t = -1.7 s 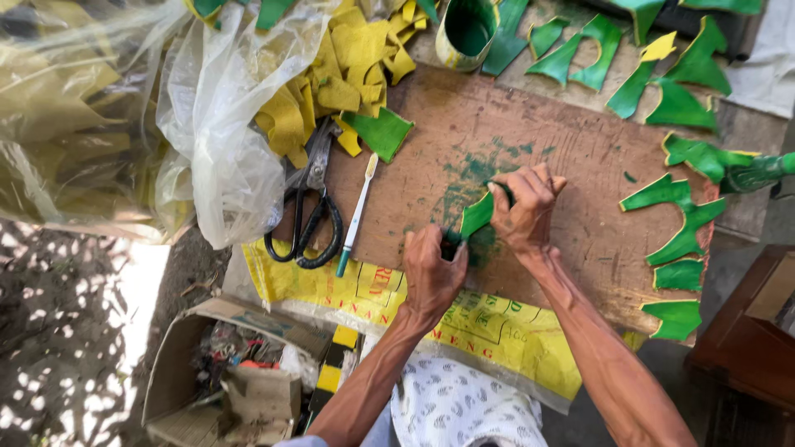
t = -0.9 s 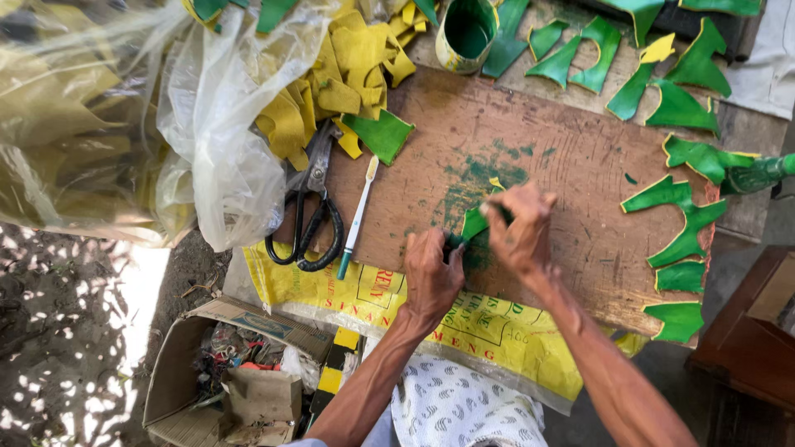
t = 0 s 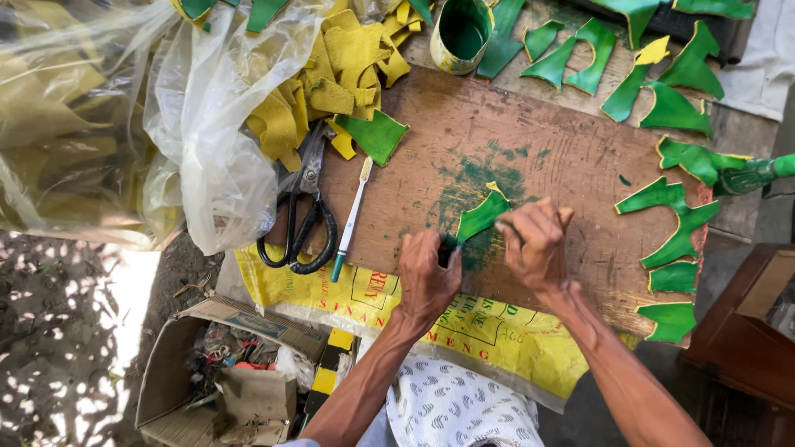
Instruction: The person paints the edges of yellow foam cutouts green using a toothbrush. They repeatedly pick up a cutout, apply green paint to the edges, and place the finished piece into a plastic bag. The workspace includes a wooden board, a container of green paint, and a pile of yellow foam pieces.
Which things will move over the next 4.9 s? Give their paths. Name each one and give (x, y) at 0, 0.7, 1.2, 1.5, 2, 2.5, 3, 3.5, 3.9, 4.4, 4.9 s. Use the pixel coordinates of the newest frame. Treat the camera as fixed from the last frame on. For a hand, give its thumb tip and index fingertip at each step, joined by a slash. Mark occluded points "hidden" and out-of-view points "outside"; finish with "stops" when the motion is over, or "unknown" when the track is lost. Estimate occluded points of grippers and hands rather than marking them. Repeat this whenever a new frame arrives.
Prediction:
long green-painted foam cutout: (479, 216) (476, 219) (482, 218) (468, 210) (208, 50) stops
flared green-painted foam cutout: (375, 135) (375, 135) (375, 135) (375, 135) (375, 135) (375, 135) (413, 99) (450, 155) stops
small green-painted foam piece: hidden hidden hidden hidden hidden hidden hidden hidden (415, 135) (417, 138) (396, 109)
small green paint-soaked sponge: hidden (512, 216) (523, 200) (530, 190) (516, 193) (510, 192) (508, 193) (507, 190) (508, 192) (509, 190) (518, 181)
left hand: (457, 248)/(446, 246) (456, 247)/(443, 245) (463, 251)/(451, 250) (451, 241)/(434, 242) (184, 98)/(161, 97) (332, 125)/(334, 109) (363, 95)/(364, 91) (326, 103)/(335, 69) (389, 148)/(395, 131) (407, 148)/(397, 138) (403, 148)/(405, 132)
right hand: (504, 214)/(507, 214) (493, 205)/(499, 207) (510, 189)/(513, 199) (527, 190)/(532, 185) (515, 191)/(521, 186) (506, 191)/(512, 185) (504, 192)/(512, 187) (503, 191)/(509, 185) (504, 191)/(511, 185) (511, 191)/(514, 180) (529, 188)/(524, 175)

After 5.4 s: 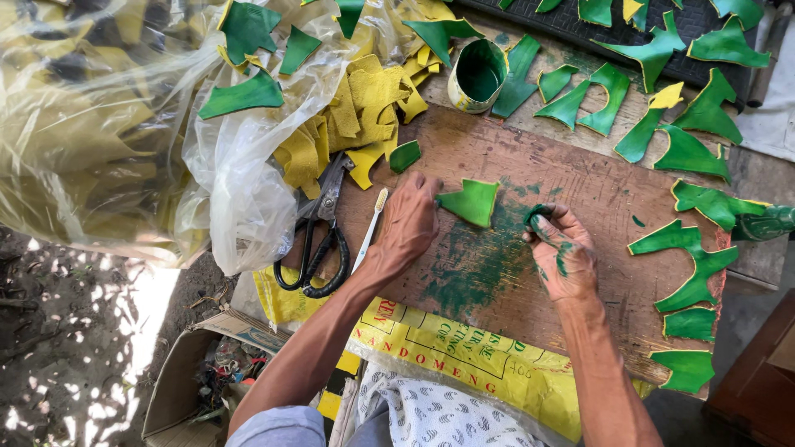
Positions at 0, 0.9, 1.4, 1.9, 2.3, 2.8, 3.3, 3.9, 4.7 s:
flared green-painted foam cutout: (472, 202) (480, 246) (480, 246) (480, 246) (480, 246) (480, 246) (478, 238) (465, 217) (468, 229)
small green paint-soaked sponge: (538, 217) (560, 200) (516, 95) hidden hidden hidden hidden (468, 247) (517, 221)
left hand: (428, 207)/(439, 193) (466, 111)/(494, 41) (494, 127)/(478, 57) (494, 134)/(475, 63) (489, 130)/(472, 62) (428, 230)/(451, 203) (431, 244)/(447, 226) (440, 266)/(435, 251) (438, 271)/(426, 245)
right hand: (543, 221)/(545, 210) (563, 205)/(565, 194) (513, 94)/(517, 87) (512, 117)/(507, 107) (505, 107)/(503, 96) (494, 95)/(503, 89) (495, 91)/(485, 86) (458, 245)/(462, 237) (498, 216)/(502, 221)

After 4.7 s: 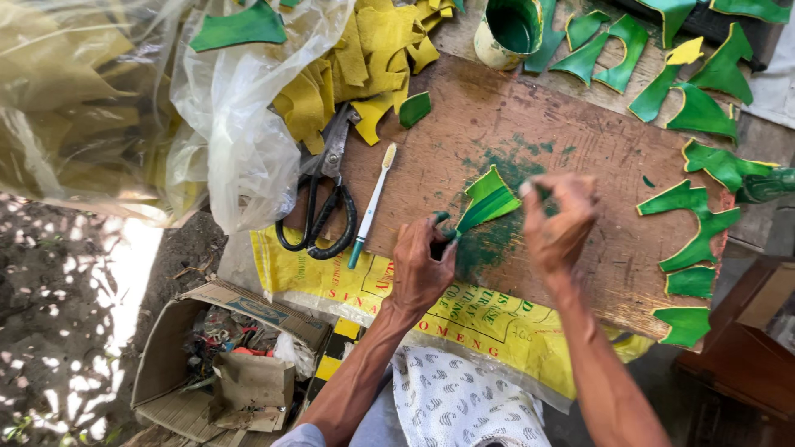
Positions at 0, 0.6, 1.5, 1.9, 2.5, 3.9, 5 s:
flared green-painted foam cutout: (488, 201) (488, 203) (483, 221) (481, 217) (486, 208) (492, 211) (487, 201)
small green paint-soaked sponge: (537, 192) (543, 191) (516, 217) (490, 217) (493, 228) (538, 199) (536, 221)
left hand: (453, 244)/(442, 217) (450, 244)/(440, 221) (452, 257)/(444, 245) (454, 256)/(448, 244) (455, 253)/(447, 242) (455, 254)/(447, 247) (416, 141)/(401, 118)
right hand: (517, 186)/(520, 192) (524, 187)/(527, 196) (497, 209)/(501, 210) (489, 192)/(494, 196) (494, 204)/(494, 213) (531, 178)/(532, 189) (528, 218)/(535, 215)

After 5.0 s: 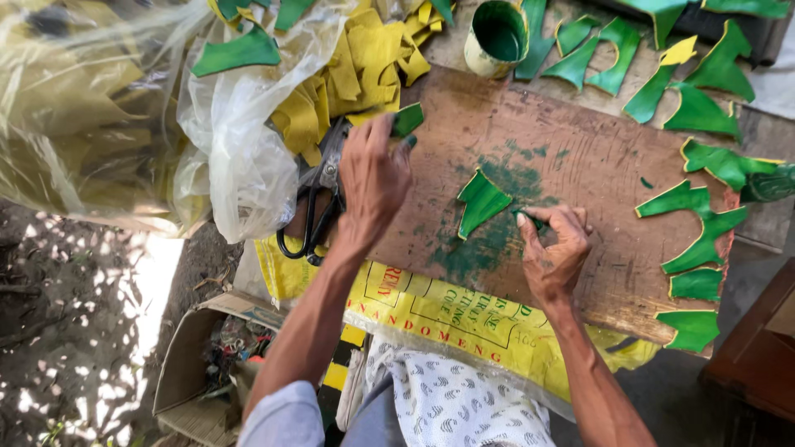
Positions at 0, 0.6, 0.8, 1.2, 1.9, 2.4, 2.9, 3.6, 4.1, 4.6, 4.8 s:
flared green-painted foam cutout: (481, 201) (478, 165) (469, 164) stops
small green-painted foam piece: (406, 120) (433, 178) (482, 221) (479, 217) (490, 212) (487, 215) (494, 214) (487, 217) (486, 212) (482, 224) (481, 215)
small green paint-soaked sponge: (529, 220) (484, 192) (526, 187) (498, 231) (497, 225) (497, 225) (500, 233) (504, 221) (494, 225) (489, 222) (487, 231)
left hand: (408, 144)/(392, 123) (409, 189)/(411, 178) (471, 230)/(469, 217) (455, 232)/(453, 216) (471, 236)/(470, 226) (476, 285)/(484, 256) (490, 285)/(489, 264) stops
right hand: (522, 217)/(528, 214) (493, 190)/(494, 182) (528, 187)/(531, 181) (490, 230)/(495, 223) (500, 218)/(500, 214) (502, 220)/(501, 217) (495, 221)/(497, 218) (488, 211)/(494, 208) (490, 212)/(496, 211) (481, 216)/(486, 213) (482, 223)/(484, 219)

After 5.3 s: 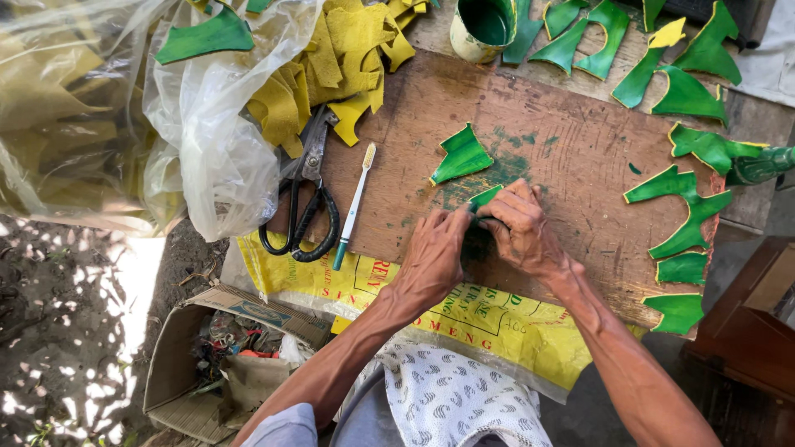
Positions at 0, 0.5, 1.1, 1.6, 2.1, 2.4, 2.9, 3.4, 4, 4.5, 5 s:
small green-painted foam piece: (484, 199) (488, 198) (485, 203) (485, 202) (487, 202) (481, 205) (485, 201) (480, 199) (493, 206) (494, 206) outside
small green paint-soaked sponge: (484, 223) (494, 223) (498, 211) (510, 197) (512, 187) (504, 200) (499, 217) (485, 214) (564, 196) (553, 200) (557, 209)
left hand: (455, 246)/(470, 212) (454, 248)/(470, 209) (466, 270)/(476, 252) (474, 267)/(479, 252) (472, 268)/(479, 253) (467, 271)/(478, 253) (468, 265)/(476, 251) (465, 268)/(475, 252) (462, 263)/(471, 251) (497, 234)/(485, 186) (294, 5)/outside
right hand: (487, 226)/(484, 221) (491, 229)/(491, 223) (492, 207)/(497, 201) (494, 197)/(499, 195) (491, 188)/(496, 185) (485, 195)/(490, 192) (491, 206)/(496, 207) (476, 204)/(481, 202) (562, 195)/(567, 193) (552, 198)/(556, 197) (553, 209)/(561, 208)

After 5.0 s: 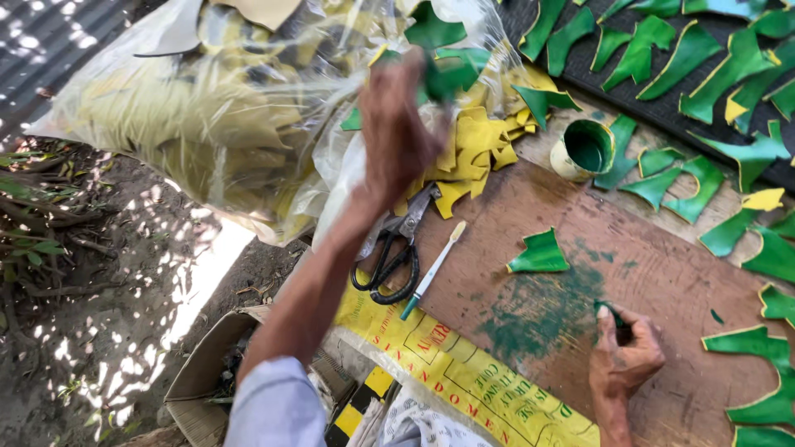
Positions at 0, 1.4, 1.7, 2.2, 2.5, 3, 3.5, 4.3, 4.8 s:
flared green-painted foam cutout: (540, 253) (528, 245) (509, 260) (512, 271) (518, 272) (520, 282) (506, 272) stops
small green-painted foam piece: (450, 78) (336, 74) hidden hidden hidden hidden hidden hidden hidden
small green paint-soaked sponge: (607, 313) (591, 300) (511, 295) (563, 271) (504, 308) (559, 279) (517, 281) (505, 274) (524, 265)
left hand: (440, 105)/(425, 61) (495, 272)/(494, 261) (483, 301)/(484, 294) (481, 307)/(481, 299) (482, 307)/(482, 298) (482, 311)/(483, 302) (489, 319)/(488, 311) (491, 314)/(487, 303) (489, 313)/(485, 304)
right hand: (604, 312)/(611, 313) (590, 297)/(597, 295) (504, 289)/(508, 285) (556, 253)/(556, 260) (498, 298)/(502, 298) (542, 272)/(545, 275) (506, 274)/(512, 272) (498, 272)/(501, 266) (514, 251)/(517, 252)

